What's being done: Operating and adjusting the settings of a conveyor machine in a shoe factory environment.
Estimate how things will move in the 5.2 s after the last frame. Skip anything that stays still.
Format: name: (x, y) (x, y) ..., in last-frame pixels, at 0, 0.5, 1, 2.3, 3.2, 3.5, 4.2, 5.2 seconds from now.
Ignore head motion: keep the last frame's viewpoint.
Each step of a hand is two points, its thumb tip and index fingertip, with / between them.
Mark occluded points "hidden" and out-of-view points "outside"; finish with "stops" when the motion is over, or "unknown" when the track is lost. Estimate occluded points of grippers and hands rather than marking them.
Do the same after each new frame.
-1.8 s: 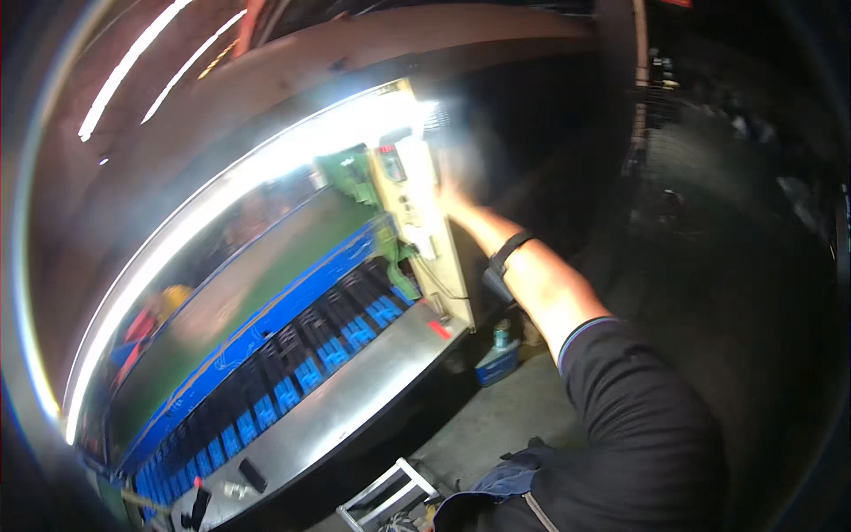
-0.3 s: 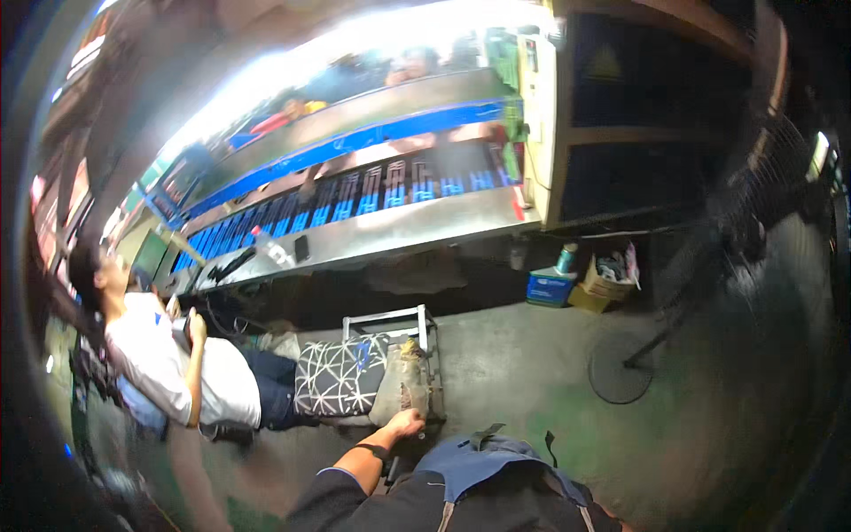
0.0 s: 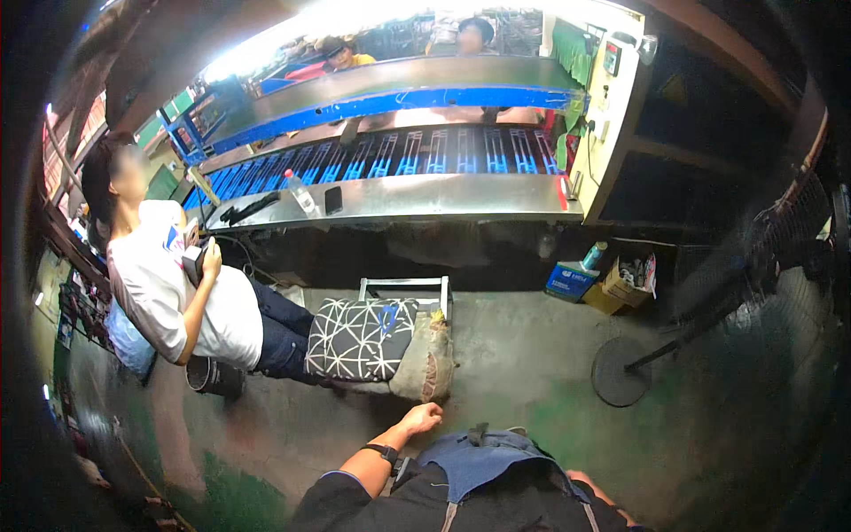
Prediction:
left hand: (438, 420)/(438, 417) (389, 441)/(390, 444) (434, 447)/(437, 444) (438, 519)/(439, 512) (432, 527)/(441, 520) (432, 525)/(441, 519) (429, 530)/(435, 520) (432, 456)/(436, 448)
right hand: (561, 480)/(560, 474) (513, 521)/(517, 513) outside outside outside outside outside (556, 530)/(560, 524)

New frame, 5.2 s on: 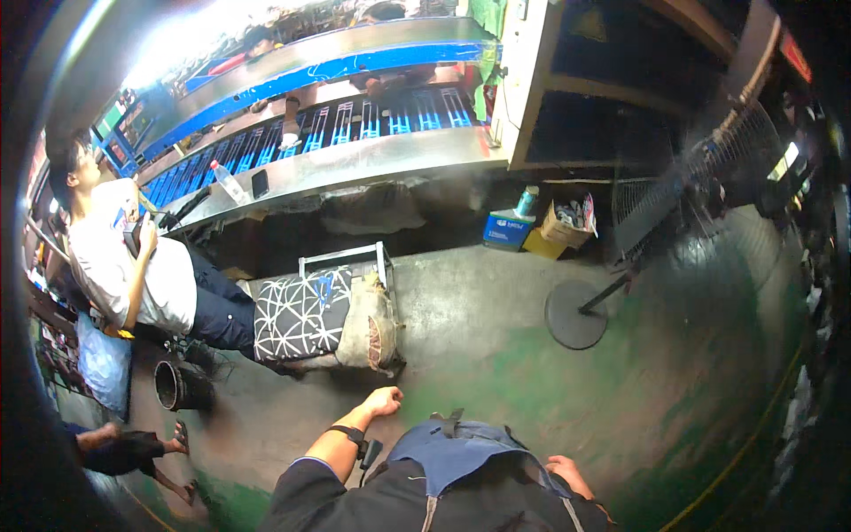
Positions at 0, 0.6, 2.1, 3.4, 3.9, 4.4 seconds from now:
green rubber strip curtain: (488, 16) (488, 16) (535, 0) outside stops
left hand: (398, 406)/(401, 397) (381, 290)/(380, 283) unknown
right hand: (549, 467)/(551, 460) (555, 263)/(552, 256) outside (436, 13)/(449, 17) outside (459, 4)/outside

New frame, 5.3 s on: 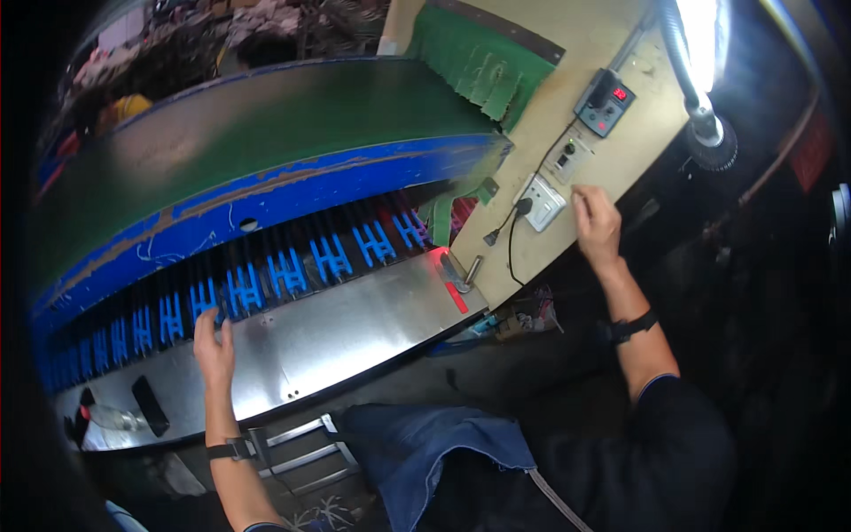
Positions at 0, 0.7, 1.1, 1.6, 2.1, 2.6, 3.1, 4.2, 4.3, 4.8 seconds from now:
left hand: (228, 327)/(218, 314) (241, 176)/(225, 164) stops
right hand: (567, 196)/(567, 186) (574, 160)/(570, 146) stops

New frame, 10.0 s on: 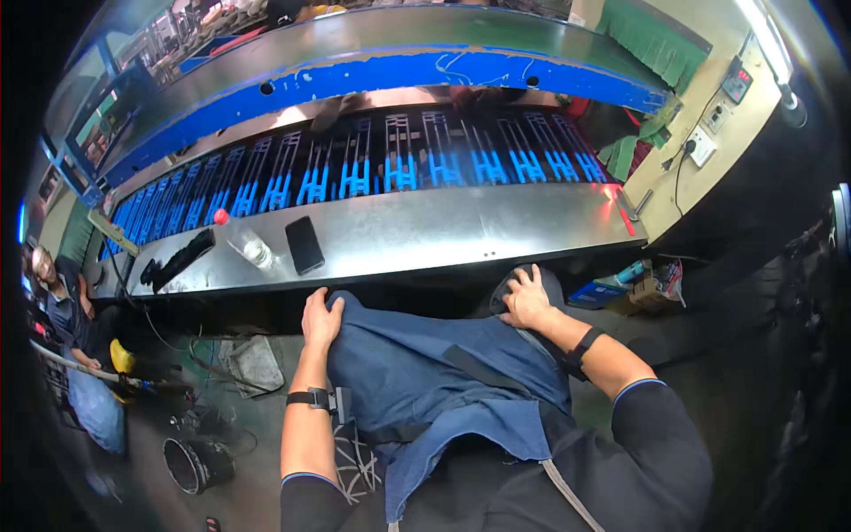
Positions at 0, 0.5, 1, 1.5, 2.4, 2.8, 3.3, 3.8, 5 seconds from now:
green rubber strip curtain: (652, 43) (652, 43) (652, 43) (652, 43) (657, 48) (660, 49) (665, 49) (688, 69) (686, 63)
left hand: (340, 299)/(324, 289) (322, 256)/(304, 241) (368, 233)/(352, 207) (482, 220)/(479, 203) (490, 220)/(487, 198) (491, 224)/(488, 202) (493, 223)/(490, 201) stops
right hand: (505, 314)/(512, 300) (520, 323)/(523, 318) (576, 290)/(579, 287) (532, 265)/(535, 275) (684, 76)/(690, 77) (667, 56)/(666, 56) (673, 29)/(676, 19) (697, 75)/(697, 50) (679, 48)/(678, 47)

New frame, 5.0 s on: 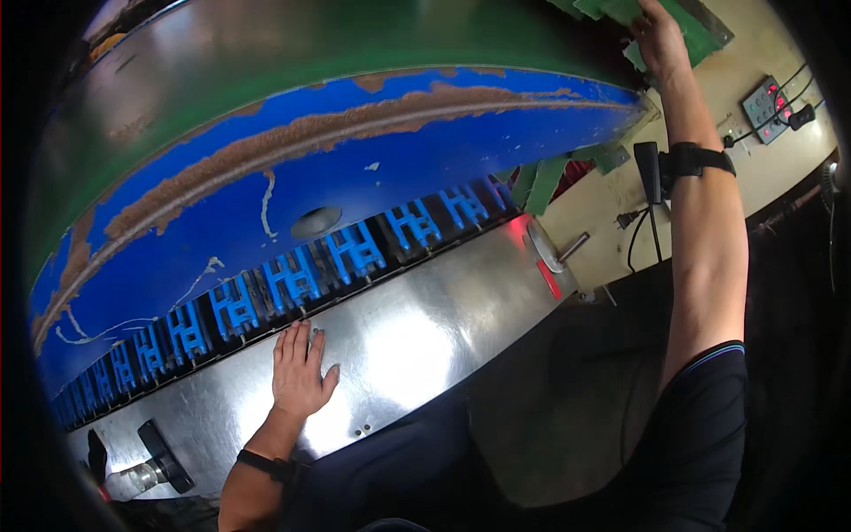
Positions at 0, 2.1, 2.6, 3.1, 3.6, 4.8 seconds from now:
green rubber strip curtain: (652, 21) hidden (635, 0) stops
left hand: (335, 370)/(320, 334) (351, 353)/(335, 320) (357, 365)/(339, 331) (358, 363)/(342, 330) (355, 362)/(340, 328) (391, 375)/(375, 338)
right hand: outside (621, 8)/(599, 11) (579, 28)/(564, 25) (575, 33)/(565, 27) (717, 165)/(711, 156) (734, 145)/(742, 134)

